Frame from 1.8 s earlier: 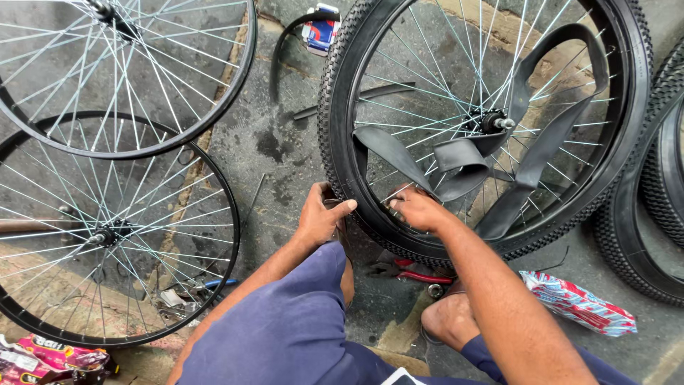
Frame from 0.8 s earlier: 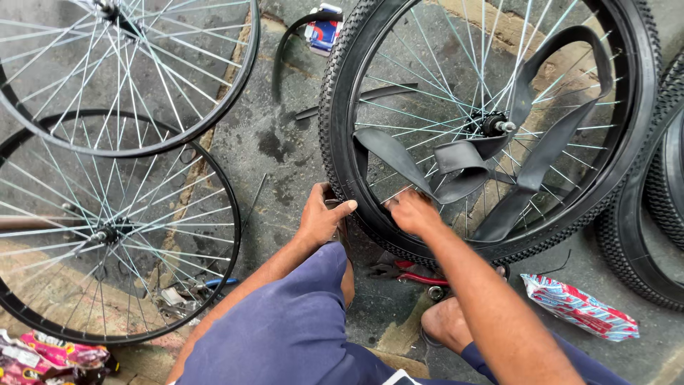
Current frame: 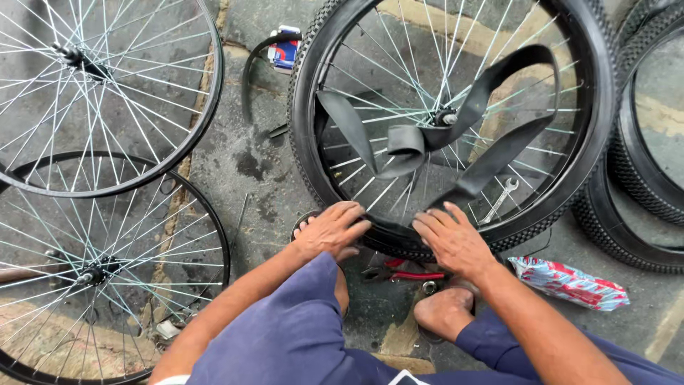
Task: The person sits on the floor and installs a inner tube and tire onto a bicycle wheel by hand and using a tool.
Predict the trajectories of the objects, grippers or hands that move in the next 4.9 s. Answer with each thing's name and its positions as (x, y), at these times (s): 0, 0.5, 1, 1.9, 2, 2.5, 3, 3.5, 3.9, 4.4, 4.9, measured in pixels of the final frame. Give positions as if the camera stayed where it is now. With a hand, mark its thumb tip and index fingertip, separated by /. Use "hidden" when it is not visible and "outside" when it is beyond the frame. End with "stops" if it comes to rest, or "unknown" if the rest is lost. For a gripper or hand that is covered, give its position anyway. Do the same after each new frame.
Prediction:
spoked bicycle wheel with knobby black tire: (447, 113) (451, 106) (451, 109) (443, 116) (438, 113) (432, 117) (453, 117) (436, 122) (448, 124) (439, 129) (441, 111)
flat black rubber inner tube: (454, 134) (447, 130) (450, 130) (439, 137) (430, 136) (422, 139) (443, 137) (428, 140) (440, 144) (430, 144) (432, 128)
left hand: (354, 249)/(367, 219) (354, 224)/(359, 213) (351, 223)/(359, 212) (369, 253)/(394, 229) (375, 248)/(401, 227) (368, 235)/(378, 223) (363, 222)/(363, 220) (335, 210)/(335, 209) (375, 260)/(403, 236) (370, 263)/(400, 245) (384, 237)/(387, 232)
right hand: (425, 241)/(417, 223) (428, 225)/(418, 216) (448, 234)/(441, 227) (455, 242)/(436, 226) (454, 240)/(437, 225) (435, 242)/(428, 233) (402, 257)/(400, 242) (433, 248)/(430, 228) (422, 245)/(416, 234) (443, 230)/(422, 215) (431, 263)/(424, 235)

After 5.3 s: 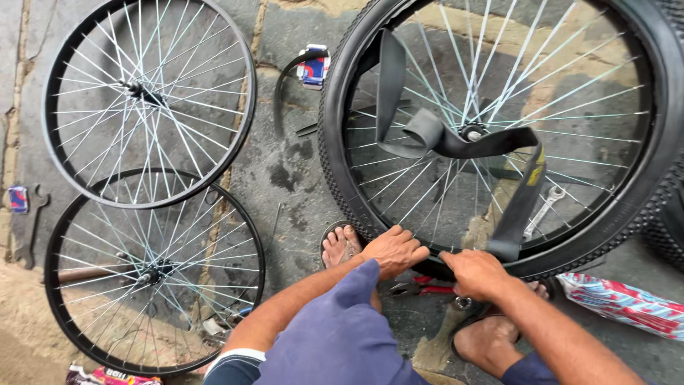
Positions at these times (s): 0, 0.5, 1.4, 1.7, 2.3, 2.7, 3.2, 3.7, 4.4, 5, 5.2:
spoked bicycle wheel with knobby black tire: (483, 128) (469, 136) (462, 134) (463, 133) (457, 135) (462, 134) (464, 139) (467, 128) (468, 145) (470, 131) (466, 139)
flat black rubber inner tube: (462, 147) (458, 156) (406, 159) (408, 156) (434, 192) (426, 170) (444, 190) (465, 161) (368, 185) (368, 168) (363, 162)
left hand: (412, 256)/(414, 254) (377, 212)/(362, 190) (357, 199)/(356, 197) (363, 173)/(359, 163) (390, 237)/(371, 188) (368, 184)/(369, 148) (381, 228)/(406, 221) (375, 201)/(381, 186) (371, 277)/(399, 236) (401, 266)/(401, 261) (394, 267)/(402, 260)
right hand: (457, 285)/(443, 255) (522, 276)/(513, 261) (366, 197)/(360, 165) (407, 262)/(423, 241) (496, 281)/(500, 272) (497, 285)/(503, 272) (489, 258)/(500, 238) (580, 113)/(603, 80) (520, 291)/(519, 280) (439, 300)/(448, 266) (438, 301)/(442, 277)

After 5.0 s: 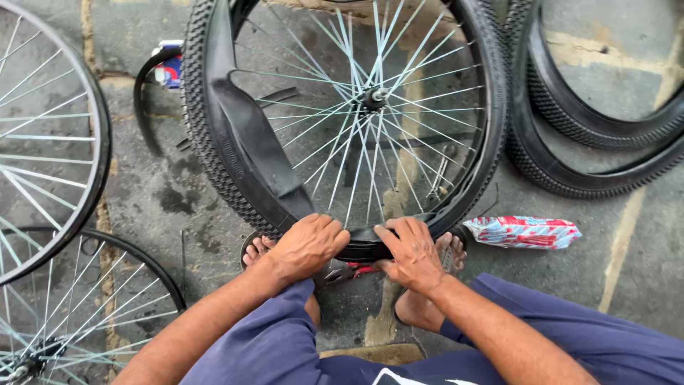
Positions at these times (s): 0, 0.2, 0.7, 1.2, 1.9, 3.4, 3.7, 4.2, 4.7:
spoked bicycle wheel with knobby black tire: (361, 98) (361, 107) (370, 109) (358, 104) (355, 95) (354, 114) (353, 115) (356, 119) (360, 111)
flat black rubber inner tube: (273, 160) (266, 156) (275, 173) (316, 201) (295, 170) (249, 136) (241, 131) (245, 132) (250, 140)
left hand: (335, 248)/(333, 244) (329, 251)/(334, 242) (313, 246)/(308, 213) (318, 209)/(306, 193) (266, 183)/(280, 163) (326, 246)/(323, 243) (327, 242)/(324, 241) (323, 244)/(321, 242) (276, 253)/(287, 220)
right hand: (378, 268)/(377, 234) (378, 267)/(376, 244) (447, 234)/(442, 228) (380, 222)/(385, 199) (405, 203)/(400, 195) (367, 271)/(365, 245) (401, 262)/(396, 238) (409, 260)/(402, 233) (455, 213)/(456, 204)

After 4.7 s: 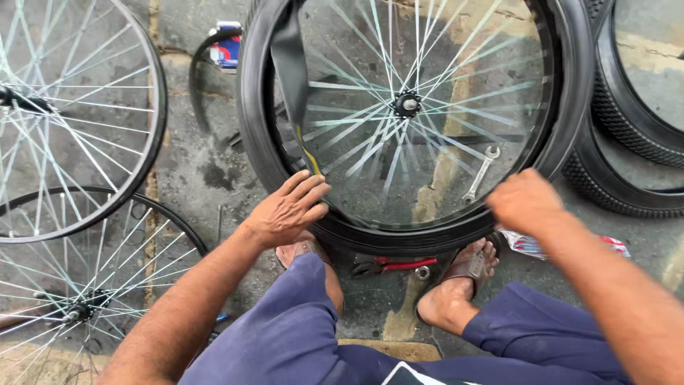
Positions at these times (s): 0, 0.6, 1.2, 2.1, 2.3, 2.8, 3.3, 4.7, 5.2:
spoked bicycle wheel with knobby black tire: (410, 104) (407, 101) (405, 99) (414, 105) (412, 101) (406, 94) (409, 96) (397, 92) (405, 88)
flat black rubber inner tube: (297, 123) (297, 148) (286, 118) outside outside outside outside outside outside
left hand: (309, 237)/(325, 206) (352, 239)/(352, 231) (322, 217)/(322, 216) (301, 187)/(276, 163) (296, 185)/(278, 157) (296, 189)/(297, 175) (282, 169)/(282, 156) (281, 169)/(276, 156) (312, 190)/(274, 181)
right hand: (497, 220)/(499, 212) (389, 255)/(391, 235) (417, 251)/(420, 235) (339, 231)/(342, 221) (335, 229)/(344, 216) (313, 220)/(326, 200) (343, 227)/(350, 227) (317, 228)/(322, 193) (324, 240)/(335, 207)

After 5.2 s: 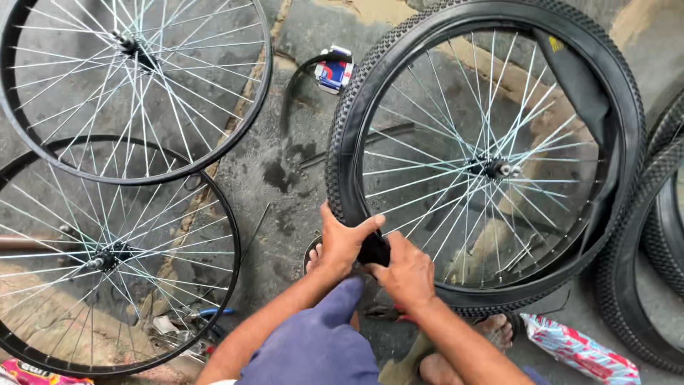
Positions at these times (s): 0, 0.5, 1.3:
spoked bicycle wheel with knobby black tire: (487, 165) (485, 181) (489, 183)
flat black rubber inner tube: (586, 94) (584, 126) (592, 128)
left hand: (376, 220)/(338, 200) (371, 222)/(351, 194) (368, 194)/(327, 171)
right hand: (368, 268)/(387, 241) (375, 254)/(379, 239) (346, 247)/(368, 225)

